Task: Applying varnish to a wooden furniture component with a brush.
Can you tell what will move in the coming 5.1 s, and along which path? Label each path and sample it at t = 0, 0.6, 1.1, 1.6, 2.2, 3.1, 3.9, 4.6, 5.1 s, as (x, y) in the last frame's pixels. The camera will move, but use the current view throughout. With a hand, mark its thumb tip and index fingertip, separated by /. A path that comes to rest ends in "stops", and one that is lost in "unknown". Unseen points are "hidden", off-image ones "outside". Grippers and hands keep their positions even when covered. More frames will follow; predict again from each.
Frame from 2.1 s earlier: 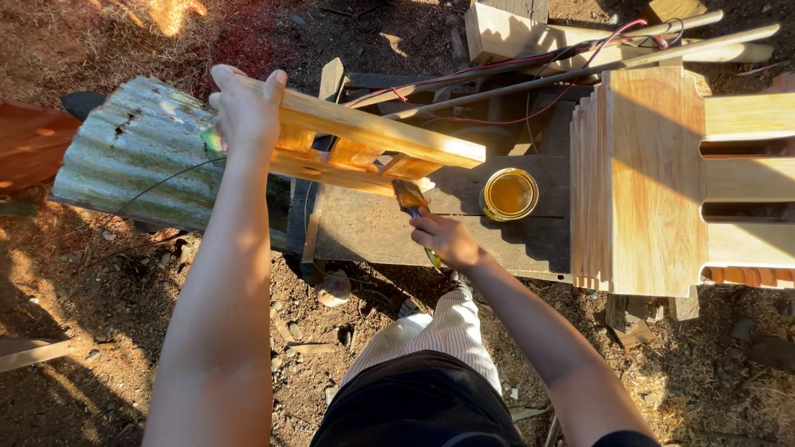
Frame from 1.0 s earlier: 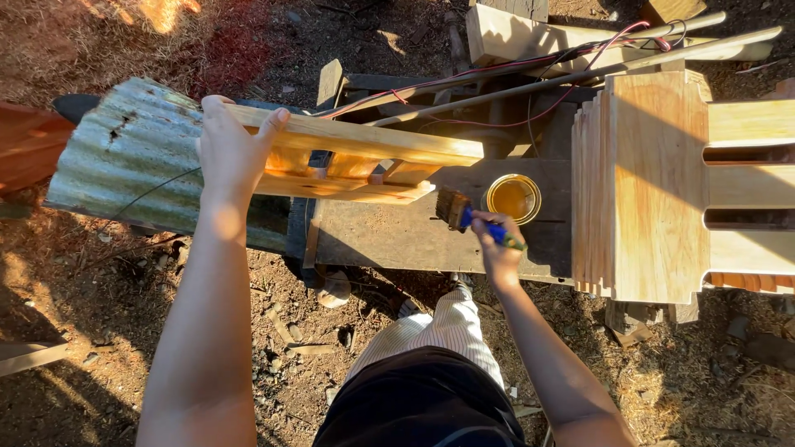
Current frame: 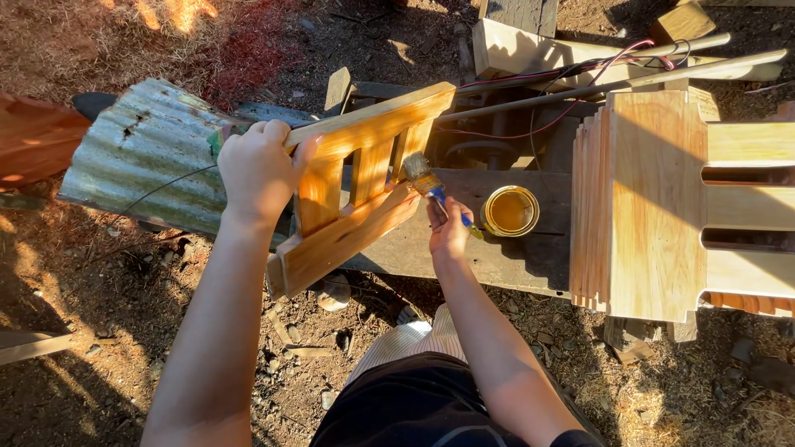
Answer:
slatted wooden panel: (364, 181) (361, 178) (353, 181) (339, 180) (347, 188) (357, 197) (371, 219) (371, 216) (377, 209)
blue-handled paintbrush: (437, 195) (465, 128) (388, 171) (424, 156) (386, 182) (435, 225) (367, 232) (392, 215) (387, 218)
left hand: (316, 141)/(287, 142) (309, 111)/(290, 138) (268, 111)/(271, 138) (244, 123)/(251, 148) (291, 107)/(276, 119) (286, 110)/(271, 124) (335, 128)/(334, 129) (378, 107)/(370, 109) (362, 111)/(374, 102)
right hand: (453, 199)/(454, 204) (474, 129)/(481, 135) (402, 177)/(407, 174) (441, 153)/(442, 158) (392, 190)/(399, 187) (469, 192)/(448, 215) (369, 246)/(375, 240) (401, 230)/(408, 226) (392, 242)/(392, 229)

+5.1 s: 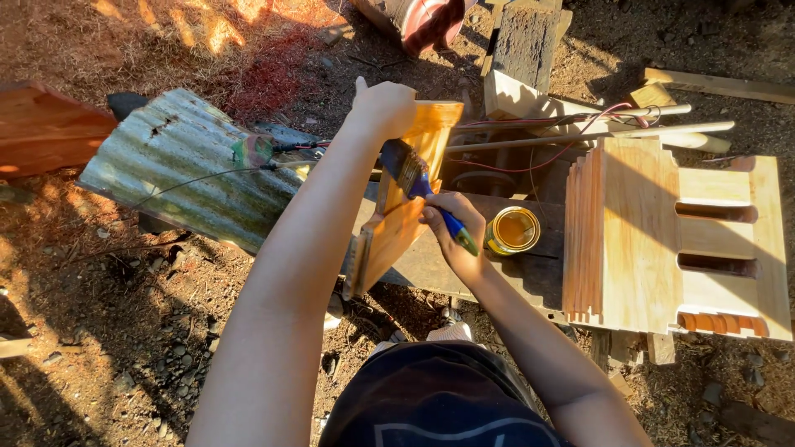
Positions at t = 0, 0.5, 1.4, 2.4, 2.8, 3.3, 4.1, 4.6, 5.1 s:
slatted wooden panel: (400, 199) (407, 202) (417, 203) (426, 214) (423, 217) (423, 216) (415, 215) (415, 215) (407, 216)
blue-handled paintbrush: (424, 190) (455, 260) (453, 234) (433, 207) (425, 204) (430, 196) (435, 198) (431, 206) (416, 205)
left hand: (402, 108)/(411, 104) (401, 110)/(404, 97) (430, 79)/(404, 136) (430, 75)/(401, 133) (424, 75)/(400, 133) (430, 86)/(408, 129) (415, 87)/(393, 146) (413, 85)/(400, 117) (402, 87)/(385, 106)
right hand: (426, 212)/(427, 201) (497, 263)/(471, 253) (453, 257)/(453, 254) (444, 228)/(446, 212) (436, 226)/(438, 209) (438, 216)/(443, 202) (442, 220)/(444, 203) (443, 231)/(445, 213) (428, 229)/(429, 214)

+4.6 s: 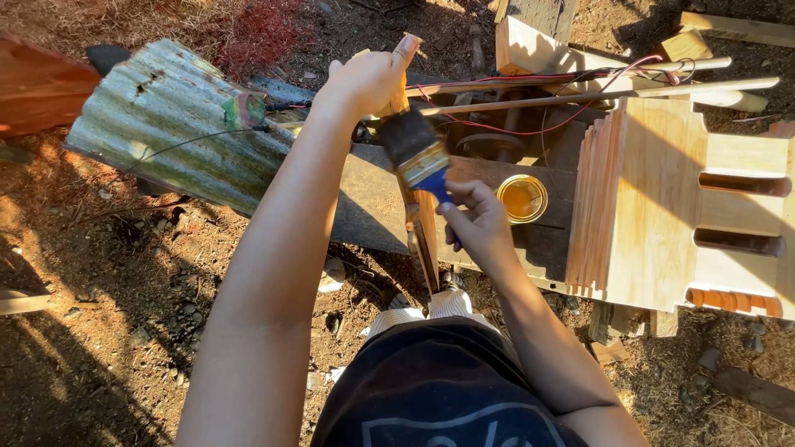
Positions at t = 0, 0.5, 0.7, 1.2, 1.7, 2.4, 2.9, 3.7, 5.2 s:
slatted wooden panel: (415, 189) (407, 189) (399, 174) (381, 168) (373, 166) (366, 164) (366, 163) (371, 155) (379, 157)
blue-handled paintbrush: (431, 180) (416, 179) (440, 163) (402, 156) (389, 153) (376, 174) (379, 178) (380, 179) (411, 160)
left hand: (410, 42)/(398, 79) (398, 45)/(381, 67) (388, 51)/(380, 76) (351, 67)/(342, 94) (340, 88)/(336, 87) (315, 100)/(322, 92) (314, 108)/(325, 98) (325, 112)/(330, 103) (337, 115)/(344, 99)
right hand: (443, 207)/(447, 187) (428, 205)/(430, 188) (446, 188)/(456, 160) (418, 178)/(411, 154) (396, 167)/(393, 155) (388, 193)/(386, 184) (390, 195)/(389, 186) (392, 196)/(391, 192) (415, 171)/(414, 171)

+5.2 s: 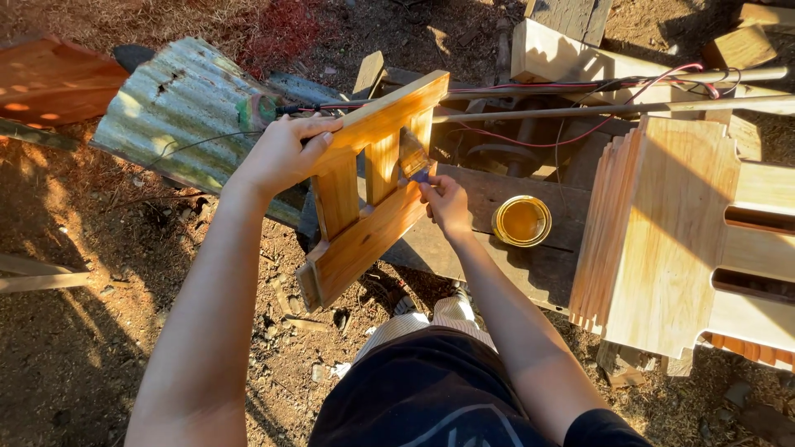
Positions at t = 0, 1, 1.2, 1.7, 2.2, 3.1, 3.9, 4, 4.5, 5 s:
slatted wooden panel: (374, 181) (371, 180) (371, 183) (364, 188) (379, 186) (385, 178) (357, 227) (359, 224) (341, 234) (330, 231)
blue-handled paintbrush: (420, 173) (439, 191) (453, 164) (450, 168) (365, 219) (428, 213) (434, 226) (423, 239) (464, 210) (437, 213)
left hand: (329, 139)/(339, 121) (317, 157)/(329, 136) (315, 157)/(328, 137) (306, 179)/(317, 155) (342, 126)/(337, 131) (360, 127)/(363, 115) (325, 249)/(338, 224) (307, 254)/(319, 227) (267, 270)/(268, 248) (244, 266)/(246, 247)
right hand: (423, 185)/(423, 183) (443, 192)/(436, 196) (456, 166)/(447, 174) (453, 173)/(444, 179) (378, 227)/(365, 234) (438, 227)/(432, 205) (440, 241)/(438, 228) (431, 252)/(425, 239) (466, 227)/(468, 215) (450, 222)/(453, 222)

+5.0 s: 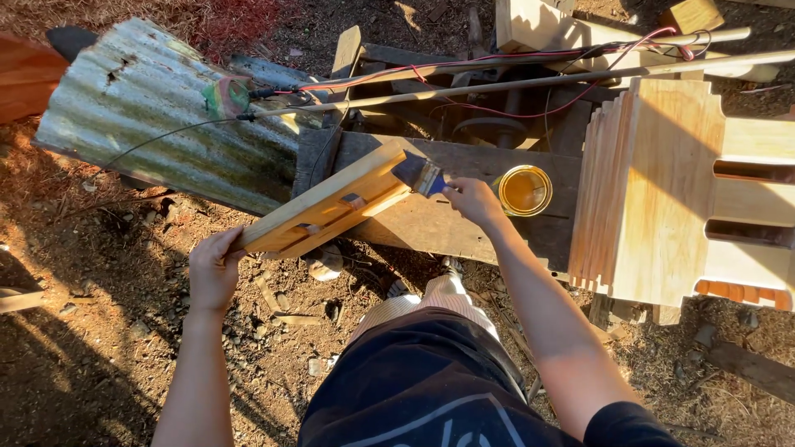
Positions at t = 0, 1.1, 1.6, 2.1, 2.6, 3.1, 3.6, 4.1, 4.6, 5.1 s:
slatted wooden panel: (329, 207) (326, 215) (318, 221) (320, 218) (322, 217) (329, 218) stops
blue-handled paintbrush: (434, 183) (426, 200) (426, 182) (430, 177) (439, 196) (450, 167) (430, 191) (442, 209) (446, 184) (439, 183)
left hand: (244, 248)/(245, 229) (243, 255)/(243, 237) (240, 257)/(241, 241) (242, 255)/(242, 238) (244, 257)/(243, 239) (246, 257)/(246, 240) (265, 256)/(247, 235) (265, 258)/(237, 228) (266, 258)/(250, 235) (272, 261)/(246, 236)
right hand: (448, 190)/(450, 191) (433, 201)/(435, 212) (440, 184)/(434, 184) (443, 180)/(439, 175) (451, 199)/(440, 194) (455, 181)/(456, 177) (444, 198)/(453, 196) (449, 215)/(455, 211) (456, 195)/(460, 193) (449, 183)/(458, 186)

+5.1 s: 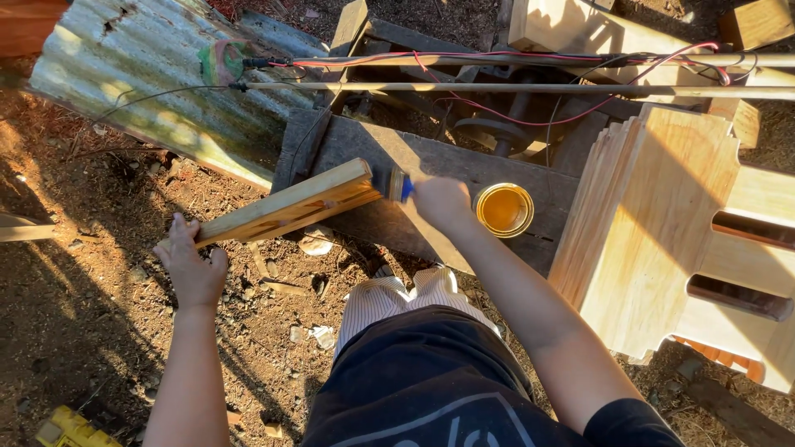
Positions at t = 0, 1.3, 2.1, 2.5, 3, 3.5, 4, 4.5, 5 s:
slatted wooden panel: (291, 204) (291, 200) (288, 198) (286, 193) (283, 187) (282, 189) (281, 183) (286, 182) (304, 198)
blue-handled paintbrush: (404, 187) (396, 195) (388, 176) (350, 222) (320, 207) (326, 218) (294, 236) (286, 245) (428, 233)
left hand: (218, 248)/(191, 220) (216, 248)/(194, 220) (221, 251)/(192, 220) (216, 243)/(194, 217) (209, 240)/(184, 209) (191, 234)/(190, 215) (181, 222)/(180, 217) (176, 216)/(196, 216) (195, 250)/(209, 250)
right hand: (414, 190)/(425, 193) (409, 203)/(395, 213) (391, 190)/(387, 194) (356, 238)/(354, 237) (328, 217)/(337, 222) (331, 228)/(335, 227) (303, 243)/(308, 261) (297, 249)/(299, 270) (433, 243)/(418, 254)

